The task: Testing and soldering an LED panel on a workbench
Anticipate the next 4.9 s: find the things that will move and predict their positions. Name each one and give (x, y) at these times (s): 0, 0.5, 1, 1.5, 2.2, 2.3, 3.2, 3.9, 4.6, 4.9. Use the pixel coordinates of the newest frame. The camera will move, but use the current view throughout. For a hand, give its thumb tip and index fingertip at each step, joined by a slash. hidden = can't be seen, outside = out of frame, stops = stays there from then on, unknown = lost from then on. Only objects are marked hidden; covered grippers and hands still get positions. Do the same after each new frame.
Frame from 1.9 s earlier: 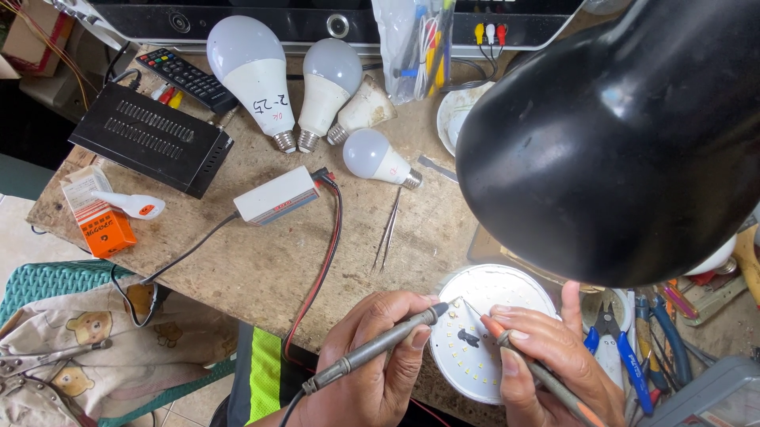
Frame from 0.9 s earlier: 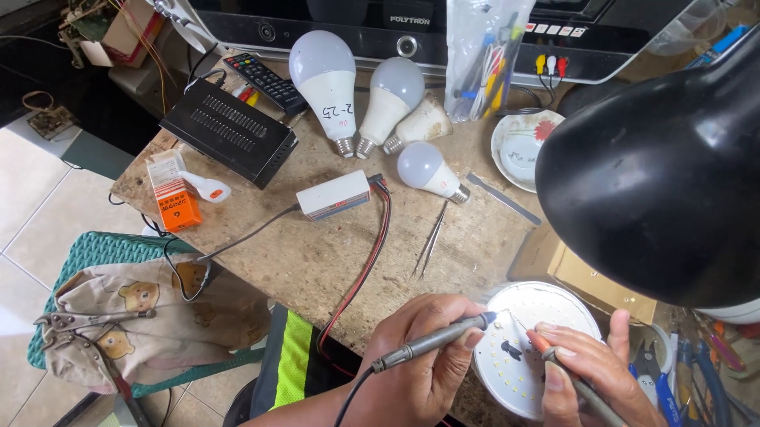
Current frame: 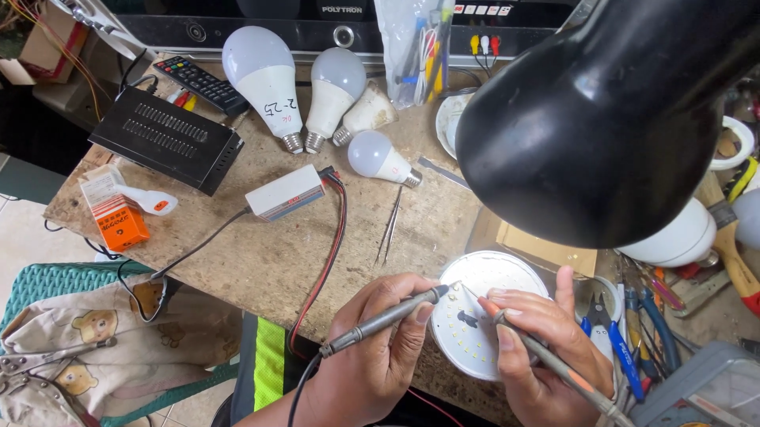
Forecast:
grey test probe with black tip: (386, 318) (333, 332) (303, 362) (329, 287) (329, 260) (332, 258) (333, 290) stops
grey test probe with red tip: (544, 355) (589, 407) outside (384, 312) (485, 386) (485, 386) hidden hidden hidden hidden
round white LED panel lamp: (489, 314) (489, 314) (489, 314) (489, 314) (489, 314) (489, 314) (489, 320) (477, 320) stops
blue-handled flush cutters: (603, 332) (603, 332) (603, 332) (603, 332) (603, 332) (595, 333) (665, 395) (515, 352) (515, 341) (511, 347)
left hand: (423, 310)/(429, 286) (366, 328)/(373, 296) (322, 346)/(319, 320) (309, 326)/(331, 302) (349, 302)/(346, 273) (351, 303)/(346, 275) (476, 396)/(440, 259) (480, 387)/(420, 272) stops
right hand: (505, 330)/(503, 317) (572, 385)/(580, 379) (496, 402)/(503, 391) (380, 330)/(371, 336) (542, 391)/(541, 357) (577, 376)/(587, 356) (604, 393)/(668, 340) (488, 365)/(519, 328) (475, 351)/(524, 368) (478, 350)/(529, 369)

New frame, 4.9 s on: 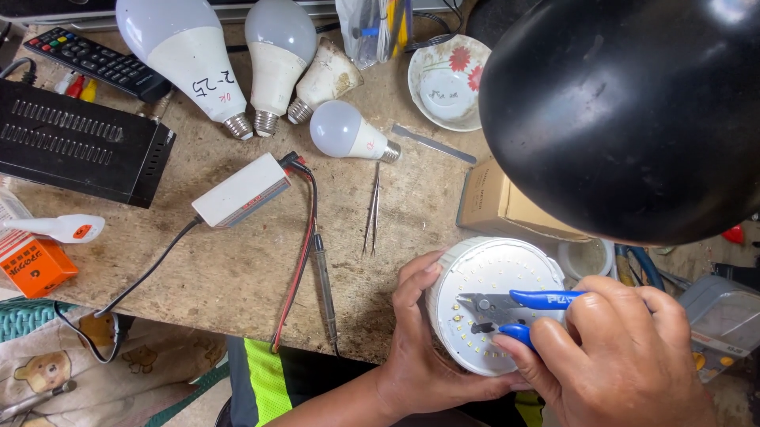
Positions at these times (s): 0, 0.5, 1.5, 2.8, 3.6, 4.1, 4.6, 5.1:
round white LED panel lamp: (498, 307) (495, 308) (497, 307) (498, 306) (510, 312) (533, 331) (528, 324) (529, 325)
blue-handled flush cutters: (522, 316) (539, 311) (536, 315) (529, 311) (622, 339) (589, 341) (516, 356) (513, 351)
left hand: (520, 378)/(432, 273) (516, 383)/(428, 271) (519, 382)/(430, 272) (523, 380)/(431, 272) (525, 402)/(442, 276) (546, 406)/(480, 291) (538, 411)/(472, 285) (539, 412)/(470, 287)
right hand: (502, 337)/(556, 346) (515, 337)/(575, 344) (514, 332)/(571, 342) (498, 330)/(558, 341) (607, 366)/(636, 388) (567, 367)/(608, 384) (538, 375)/(544, 381) (544, 376)/(542, 383)

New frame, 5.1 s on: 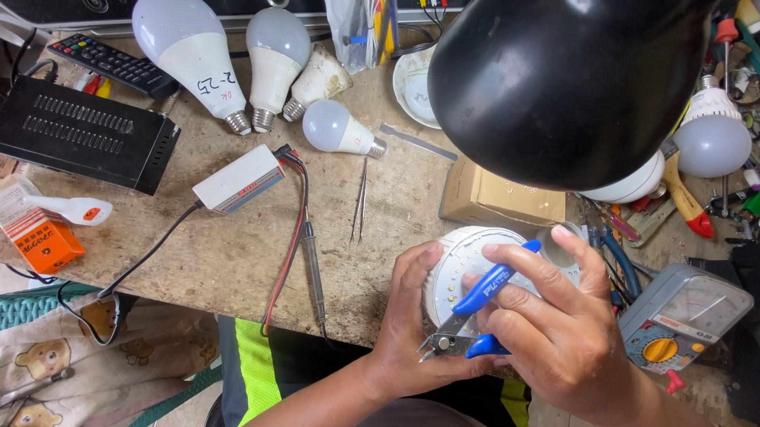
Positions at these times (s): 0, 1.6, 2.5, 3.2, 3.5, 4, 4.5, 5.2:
round white LED panel lamp: (488, 291) (510, 265) (475, 276) (471, 275) (470, 275) (470, 276) (468, 274) (493, 286)
blue-handled flush cutters: (477, 319) (600, 322) (503, 284) (503, 292) (504, 294) (504, 286) (504, 291) (659, 332)
left hand: (493, 364)/(432, 252) (482, 291)/(453, 235) (490, 343)/(413, 245) (488, 339)/(413, 245) (489, 343)/(412, 247) (489, 345)/(414, 246) (486, 340)/(412, 246) (507, 356)/(433, 248)
right hand: (489, 320)/(493, 334) (579, 342)/(585, 321) (488, 304)/(535, 313) (485, 309)/(537, 321) (484, 314)/(541, 326) (486, 306)/(540, 314) (482, 305)/(538, 319) (648, 335)/(648, 365)

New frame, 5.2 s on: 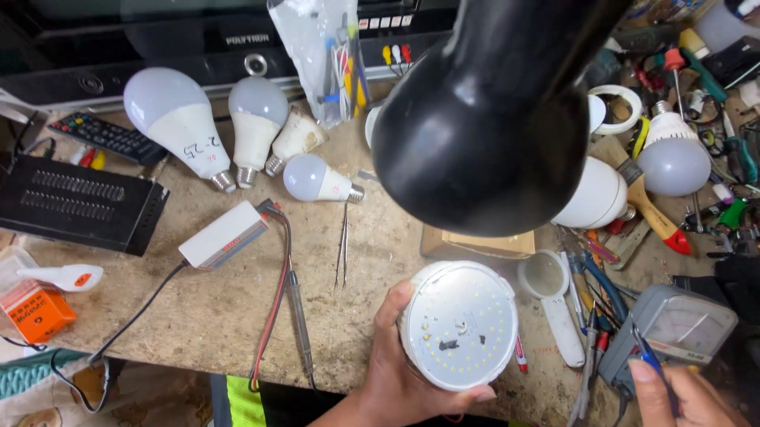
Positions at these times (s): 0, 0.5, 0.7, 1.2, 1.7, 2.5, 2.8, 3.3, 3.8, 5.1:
round white LED panel lamp: (462, 325) (485, 354) (460, 349) (405, 313) (437, 309) (450, 308) stops
blue-handled flush cutters: (648, 356) (631, 358) (626, 353) (593, 353) (550, 307) stops
grey soldering iron: hidden hidden hidden outside outside hidden hidden (573, 265) (554, 245) (578, 262)
thin solder wire: hidden hidden hidden hidden hidden hidden (317, 372) (311, 423) outside (333, 340)
left hand: (485, 396)/(403, 291) (431, 342)/(436, 310) (392, 325)/(425, 307) (438, 381)/(345, 278) (465, 383)/(380, 272) outside (345, 404)/(335, 373) outside/(311, 406) outside (279, 350)/(304, 348)
right hand: (637, 360)/(643, 392) (597, 338)/(595, 347) (616, 356)/(615, 361) (578, 374)/(599, 357) (703, 395)/(730, 398) unknown

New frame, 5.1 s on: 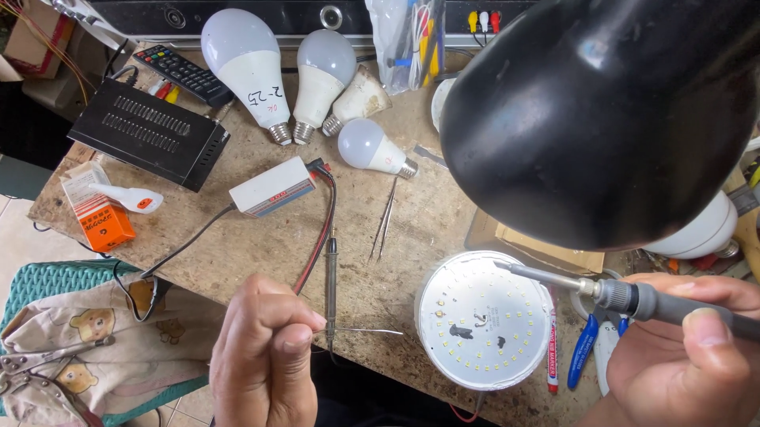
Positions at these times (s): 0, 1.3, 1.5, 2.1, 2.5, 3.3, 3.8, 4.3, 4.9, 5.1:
grey soldering iron: (647, 302) (698, 317) (653, 313) (592, 305) (589, 303) (596, 307) (587, 303) (588, 304) (587, 328) (584, 334)
thin solder wire: (350, 330) (421, 312) (417, 309) (410, 302) stops
left hand: (293, 329)/(320, 329) (399, 313)/(391, 310) (399, 313)/(391, 309) (397, 316)/(390, 314) (392, 316)/(389, 310) (393, 316)/(388, 309) (393, 315)/(390, 308) stops
right hand: (706, 328)/(693, 295) outside/(739, 303) (708, 325)/(694, 298) (624, 310)/(611, 288) (620, 309)/(609, 288) (630, 318)/(617, 291) (617, 313)/(606, 289) (616, 314)/(607, 288) (616, 351)/(617, 315) (614, 357)/(616, 326)

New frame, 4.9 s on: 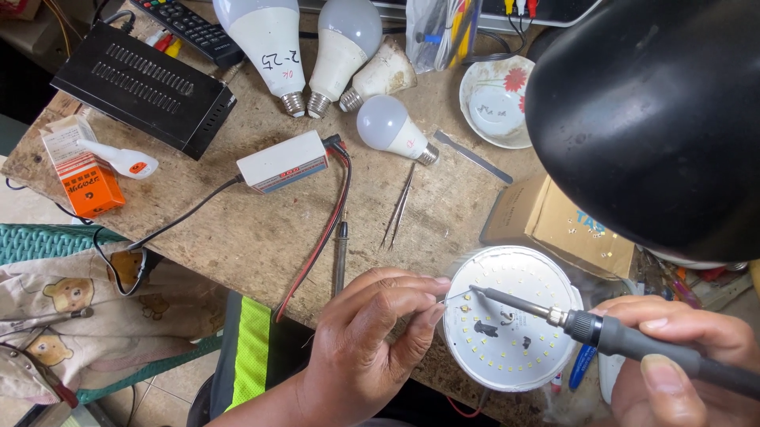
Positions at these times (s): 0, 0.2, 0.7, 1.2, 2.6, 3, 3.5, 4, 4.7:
grey soldering iron: (617, 338) (615, 345) (612, 358) (611, 363) (605, 369) (608, 369) (613, 350) (617, 326) (636, 321)
thin solder wire: (450, 298) (451, 298) (449, 296) (448, 298) (434, 340) stops
left hand: (434, 312)/(430, 305) (435, 310)/(430, 306) (432, 308)/(428, 301) (433, 308)/(429, 304) (488, 403)/(413, 333) stops
right hand: (657, 366)/(657, 328) (656, 372)/(658, 340) (654, 405)/(645, 355) (640, 412)/(646, 361) (623, 412)/(642, 367) (644, 422)/(646, 369) (657, 380)/(657, 347) (661, 347)/(649, 311) (684, 344)/(667, 308)

